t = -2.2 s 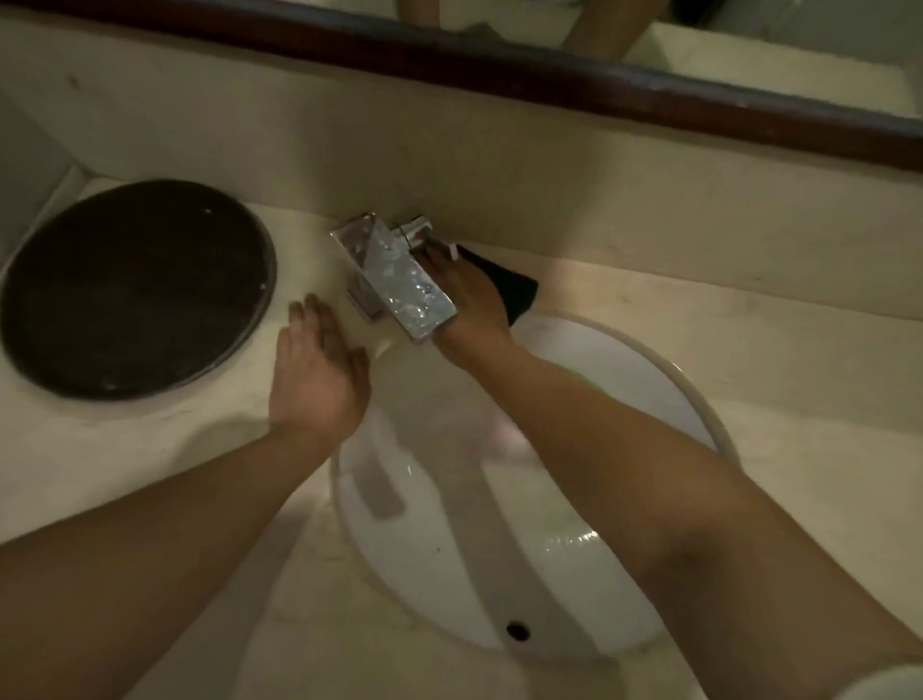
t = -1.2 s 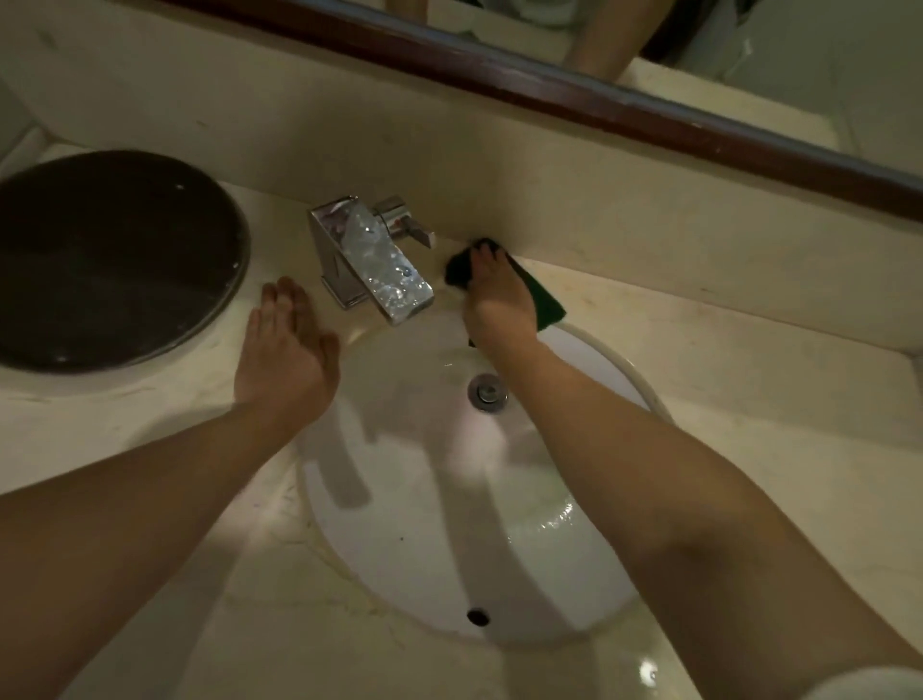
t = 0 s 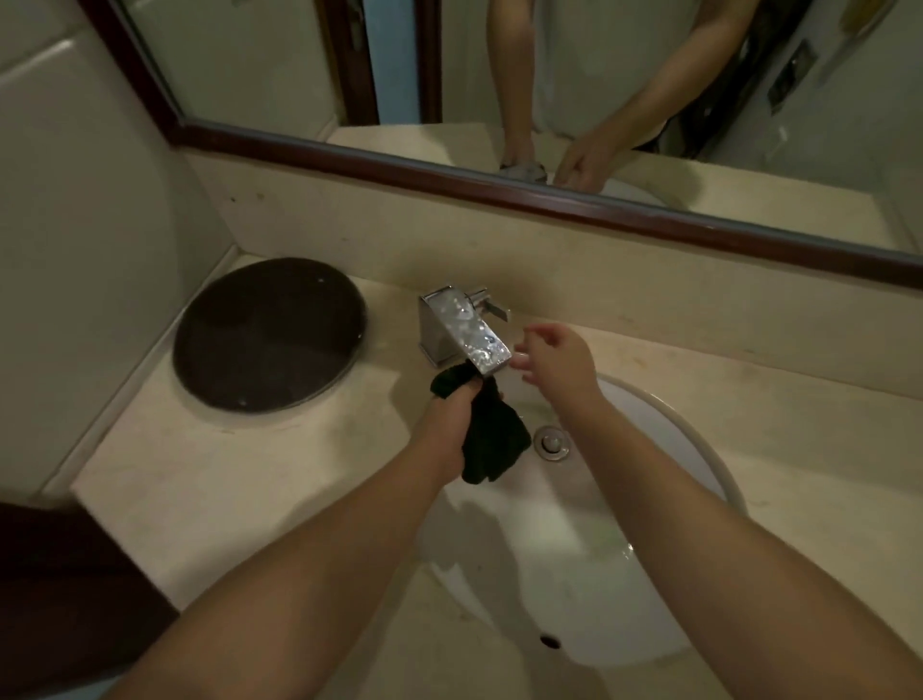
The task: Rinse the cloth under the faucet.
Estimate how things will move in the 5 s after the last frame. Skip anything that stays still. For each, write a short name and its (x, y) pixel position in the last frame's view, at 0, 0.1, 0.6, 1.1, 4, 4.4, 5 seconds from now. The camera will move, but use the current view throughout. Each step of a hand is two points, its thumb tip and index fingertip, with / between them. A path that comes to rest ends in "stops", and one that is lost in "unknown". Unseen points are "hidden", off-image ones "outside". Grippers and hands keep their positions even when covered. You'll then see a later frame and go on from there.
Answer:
dark green cloth: (490, 426) (489, 416) (504, 417) (494, 418) (501, 397) (499, 406) (495, 420)
left hand: (492, 380)/(493, 390) (498, 369)/(500, 383) (518, 366)/(516, 383) (487, 367)/(491, 367) (463, 349)/(497, 355) unknown
right hand: (528, 337)/(520, 333) (504, 309)/(509, 304) (516, 298)/(507, 302) (501, 387)/(493, 395) (512, 380)/(510, 387) unknown

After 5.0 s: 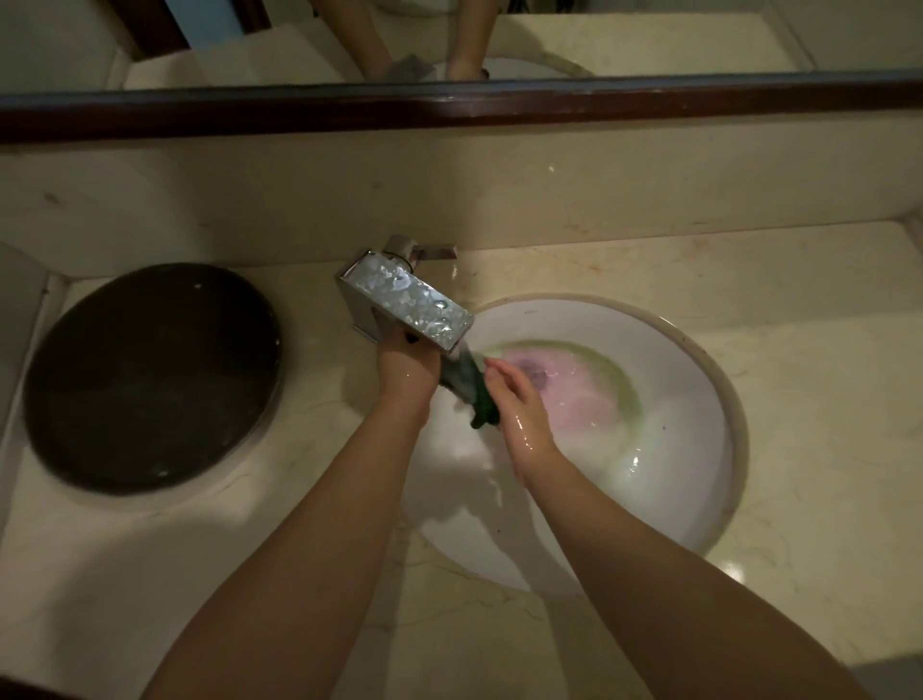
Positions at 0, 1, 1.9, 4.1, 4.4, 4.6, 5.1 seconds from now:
dark green cloth: (470, 385) (452, 375) (481, 371) (465, 361) (465, 368) (485, 365) (476, 376)
left hand: (427, 342)/(427, 325) (442, 318)/(452, 315) (441, 324)/(442, 317) (419, 317)/(434, 317) (436, 332)/(446, 331) (446, 318)/(460, 324) (460, 318)/(462, 326)
right hand: (483, 375)/(481, 363) (439, 330)/(441, 353) (502, 337)/(498, 351) (471, 321)/(468, 330) (467, 337)/(461, 338) (495, 344)/(486, 349) (458, 333)/(446, 351)

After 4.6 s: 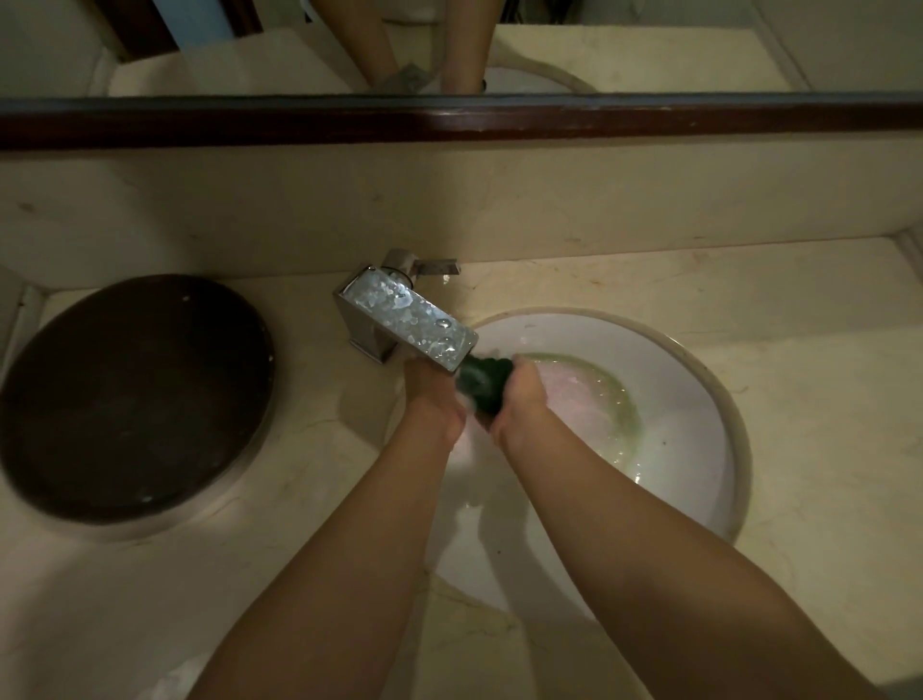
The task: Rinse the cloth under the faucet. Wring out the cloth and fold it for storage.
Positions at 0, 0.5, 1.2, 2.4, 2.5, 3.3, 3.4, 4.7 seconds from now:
dark green cloth: (486, 382) (477, 394) (472, 391) (506, 401) (533, 418) (717, 406) (705, 404) (742, 274)
left hand: (447, 335)/(462, 341) (462, 335)/(463, 342) (425, 343)/(443, 338) (466, 323)/(492, 337) (504, 344)/(520, 356) (649, 405)/(667, 357) (646, 368)/(645, 366) (697, 354)/(738, 249)
right hand: (496, 360)/(486, 365) (458, 350)/(446, 367) (480, 359)/(469, 356) (509, 270)/(469, 286) (552, 295)/(514, 319) (819, 510)/(738, 483) (765, 520)/(737, 466) (747, 317)/(706, 324)

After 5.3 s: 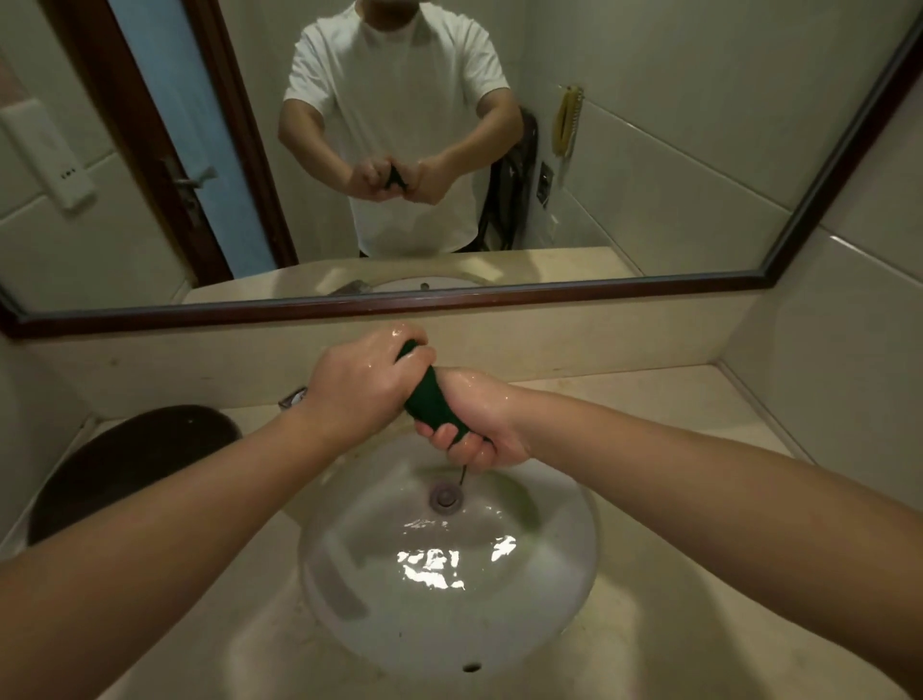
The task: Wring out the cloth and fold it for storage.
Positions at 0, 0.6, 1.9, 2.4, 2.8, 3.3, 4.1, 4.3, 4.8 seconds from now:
dark green cloth: (428, 400) (425, 414) (451, 383) (414, 400) (415, 408) (422, 481) (353, 570) (292, 594) (165, 679)
left hand: (417, 369)/(419, 353) (427, 440)/(416, 437) (433, 346)/(432, 338) (410, 409)/(393, 416) (411, 424)/(403, 435) (421, 508)/(406, 488) (321, 555)/(322, 530) (248, 583)/(248, 565) (146, 633)/(147, 605)
right hand: (421, 392)/(430, 427) (414, 372)/(447, 405) (421, 376)/(447, 409) (418, 364)/(418, 407) (416, 377)/(437, 419) (478, 448)/(472, 488) (347, 558)/(348, 540) (317, 582)/(316, 564) (197, 618)/(178, 599)

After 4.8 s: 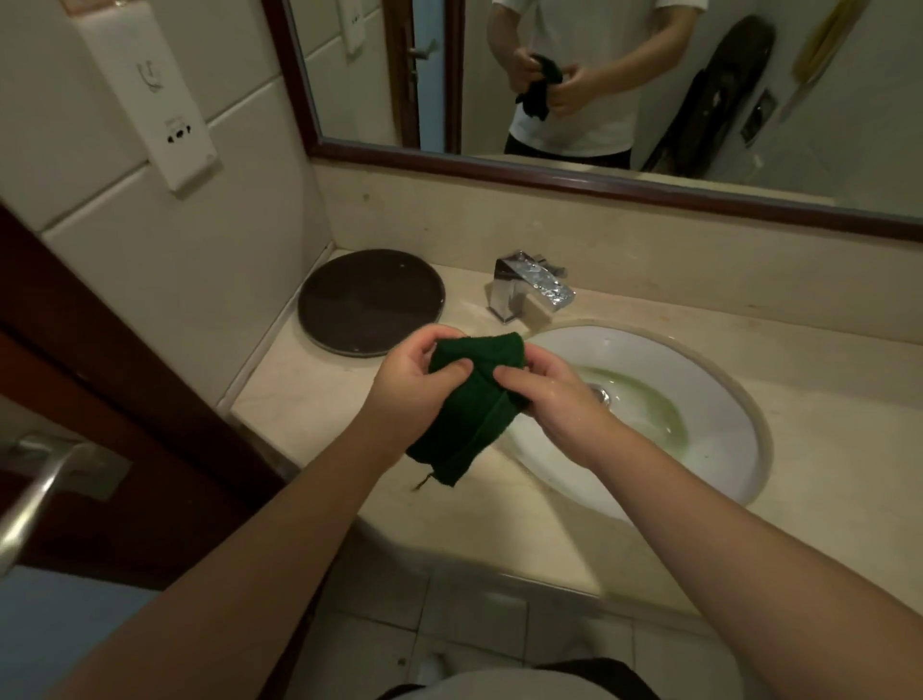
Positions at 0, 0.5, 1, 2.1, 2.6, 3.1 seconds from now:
dark green cloth: (472, 400) (479, 357) (489, 328) (393, 294) (393, 318) (389, 313)
left hand: (468, 363)/(471, 345) (456, 332)/(455, 322) (495, 268)/(505, 250) (355, 272)/(360, 255) (354, 309)/(344, 288) (402, 340)/(390, 319)
right hand: (494, 370)/(481, 353) (489, 338)/(486, 321) (473, 343)/(483, 298) (413, 286)/(414, 282) (400, 298)/(407, 294) (399, 339)/(405, 318)

